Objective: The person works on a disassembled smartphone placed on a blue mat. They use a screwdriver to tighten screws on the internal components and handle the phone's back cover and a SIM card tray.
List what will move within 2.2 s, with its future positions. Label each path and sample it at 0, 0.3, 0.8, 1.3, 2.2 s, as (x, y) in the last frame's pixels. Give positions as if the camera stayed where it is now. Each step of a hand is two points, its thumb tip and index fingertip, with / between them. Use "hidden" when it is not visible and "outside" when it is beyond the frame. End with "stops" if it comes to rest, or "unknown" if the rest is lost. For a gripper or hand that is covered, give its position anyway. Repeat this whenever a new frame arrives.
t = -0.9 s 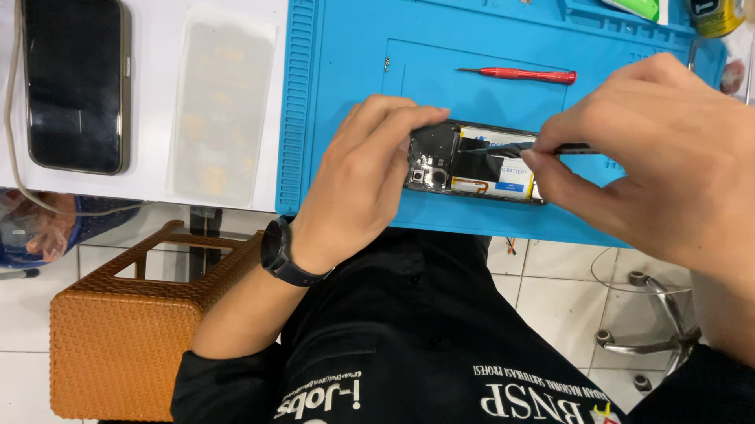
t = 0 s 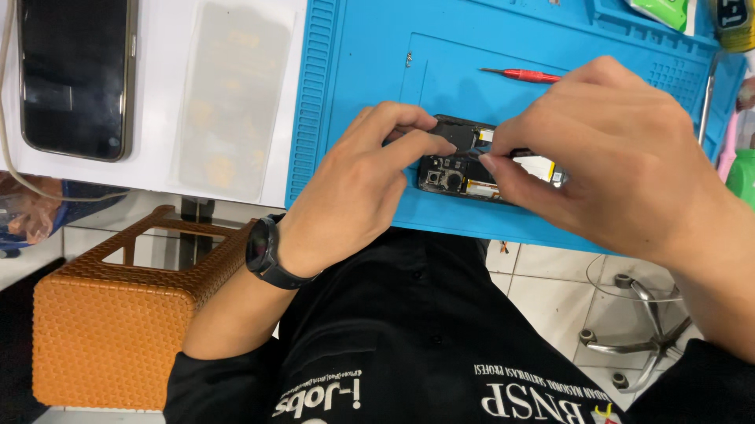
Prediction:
blue and black pry tool: (495, 152) (479, 150) stops
left hand: (382, 159)/(447, 148) (378, 165)/(441, 146) (370, 60)/(387, 72) (379, 57)/(398, 81) (430, 84)/(415, 106)
right hand: (489, 148)/(504, 157) (477, 154)/(492, 161) (461, 177)/(527, 150) (467, 151)/(546, 160) (464, 178)/(503, 151)

